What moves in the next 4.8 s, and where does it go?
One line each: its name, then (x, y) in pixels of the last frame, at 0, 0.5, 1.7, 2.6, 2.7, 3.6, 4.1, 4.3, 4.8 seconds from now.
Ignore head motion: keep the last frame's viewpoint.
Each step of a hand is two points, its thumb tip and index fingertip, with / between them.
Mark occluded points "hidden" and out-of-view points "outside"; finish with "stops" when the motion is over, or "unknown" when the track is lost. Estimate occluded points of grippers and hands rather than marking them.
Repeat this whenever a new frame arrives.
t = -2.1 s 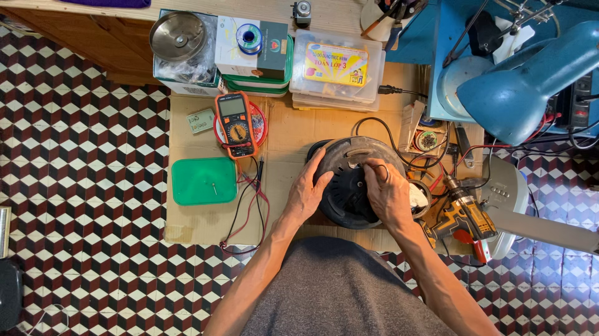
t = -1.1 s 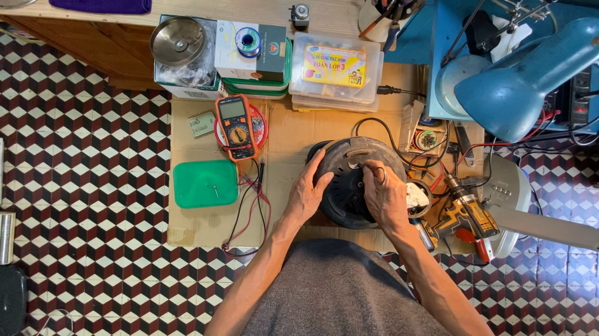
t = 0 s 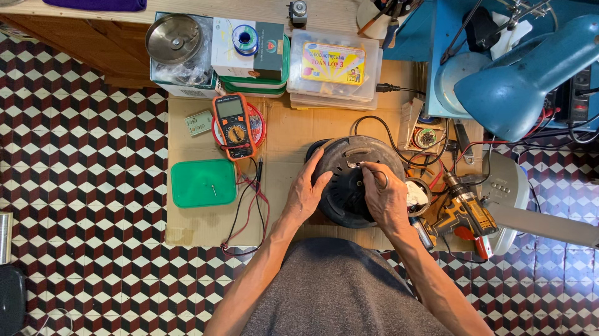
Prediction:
thin white wire: (376, 173) (376, 171) (360, 175) (375, 165) (372, 171) (373, 173) (416, 169) (405, 162) (401, 157)
left hand: (329, 173)/(320, 149) (330, 174)/(320, 150) (330, 174)/(319, 150) (328, 175)/(318, 151) (328, 175)/(318, 151) (329, 175)/(318, 152) (335, 172)/(321, 149) (338, 166)/(323, 147) (358, 155)/(349, 128)
right hand: (366, 171)/(365, 164) (365, 168)/(367, 163) (356, 173)/(358, 165) (365, 164)/(364, 162) (362, 171)/(362, 164) (364, 172)/(364, 163) (411, 170)/(409, 169) (402, 163)/(400, 161) (396, 160)/(395, 156)

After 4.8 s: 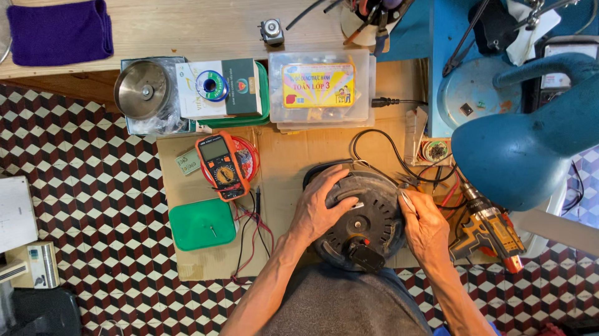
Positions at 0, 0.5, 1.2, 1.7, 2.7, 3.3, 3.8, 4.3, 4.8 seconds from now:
round black electric kettle: (357, 220) (355, 220) (353, 215) (348, 214) (338, 208) (344, 207) (347, 206) stops
black flashlight: (365, 256) (365, 256) (365, 256) (365, 256) (365, 256) (420, 242) (421, 244) (421, 244) (411, 232)
thin white wire: (407, 200) (405, 215) (418, 231) (388, 259) outside stops
left hand: (355, 203)/(343, 169) (351, 200)/(342, 175) (347, 196)/(338, 175) (345, 202)/(336, 177) (338, 202)/(328, 177) (343, 203)/(333, 177) (346, 205)/(337, 181) stops
right hand: (403, 200)/(402, 192) (401, 211)/(406, 198) (413, 224)/(416, 212) (384, 264)/(379, 260) (342, 278)/(372, 257) (403, 251)/(448, 240) (366, 260)/(386, 238) (377, 254)/(389, 236) (400, 239)/(426, 219)

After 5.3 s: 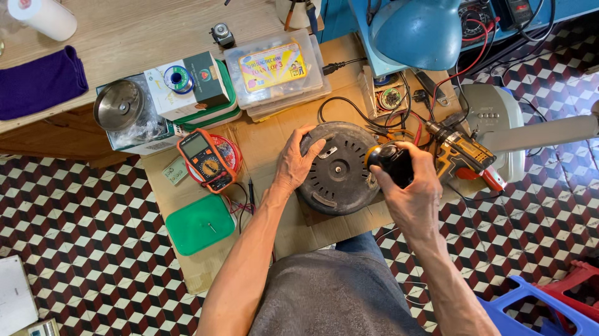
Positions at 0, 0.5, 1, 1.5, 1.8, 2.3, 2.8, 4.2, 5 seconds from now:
black flashlight: (390, 162) (362, 167) (369, 148) (387, 105) (372, 119) (352, 158) (378, 168) (323, 174) (346, 174)
purple-handled screwdriver: hidden outside outside (303, 13) (305, 39) (309, 103) (401, 122) (382, 152) (378, 146)
left hand: (323, 142)/(312, 129) (315, 149)/(300, 131) (292, 63)/(288, 59) outside unknown
right hand: (375, 170)/(402, 144) (350, 178)/(371, 141) (355, 159)/(380, 121) (371, 121)/(395, 85) (358, 139)/(376, 98) (343, 173)/(353, 133) (362, 179)/(370, 139) (366, 158)/(378, 138) (363, 153)/(375, 131)

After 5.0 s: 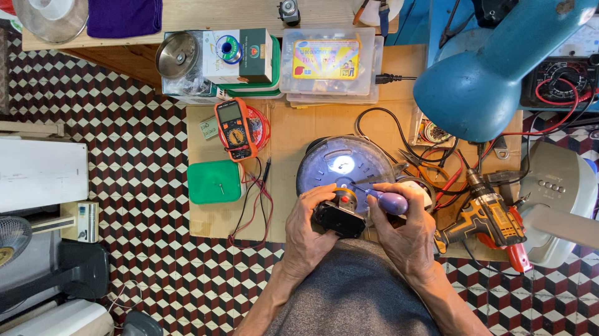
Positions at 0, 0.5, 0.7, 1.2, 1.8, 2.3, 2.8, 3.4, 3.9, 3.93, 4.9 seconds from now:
black flashlight: (339, 217) (309, 194) (312, 191) (314, 195) (315, 196) (309, 196) (306, 196) (304, 197) (297, 198) (301, 198) (369, 221)
purple-handled screwdriver: (387, 201) (382, 206) (379, 209) (362, 216) (346, 221) (340, 216) (337, 217) (327, 217) (489, 252) (486, 248) (444, 197)
left hand: (343, 222)/(328, 194) (328, 205)/(296, 173) (326, 200)/(299, 171) (327, 204)/(303, 177) (324, 205)/(302, 178) (317, 206)/(296, 179) (315, 206)/(294, 179) (312, 208)/(292, 179) (308, 210)/(289, 182) (310, 210)/(292, 183) (366, 230)/(353, 202)
right hand: (368, 200)/(390, 185) (365, 204)/(390, 189) (363, 206)/(385, 192) (353, 217)/(363, 197) (350, 245)/(354, 233) (347, 233)/(355, 218) (341, 228)/(351, 212) (347, 249)/(333, 228) (481, 259)/(492, 238) (479, 257)/(487, 237) (377, 246)/(379, 196)

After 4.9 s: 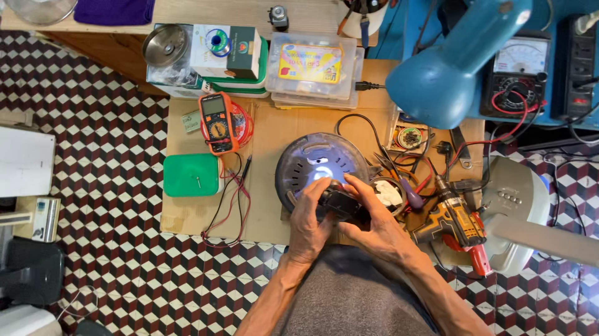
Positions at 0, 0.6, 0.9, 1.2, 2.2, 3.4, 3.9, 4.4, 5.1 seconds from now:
black flashlight: (339, 201) (350, 178) (346, 173) (341, 176) (335, 178) (332, 174) (329, 177) stops
left hand: (335, 210)/(324, 180) (309, 188)/(287, 156) (306, 166)/(284, 144) (305, 163)/(288, 143) (316, 154)/(311, 135) (314, 154)/(307, 136) stops
right hand: (345, 225)/(349, 179) (332, 186)/(346, 159) (332, 181)/(345, 153) (327, 186)/(337, 156) (323, 187)/(332, 158) (317, 180)/(332, 154) (313, 182)/(330, 156) (309, 185)/(326, 156) (308, 184)/(326, 157)

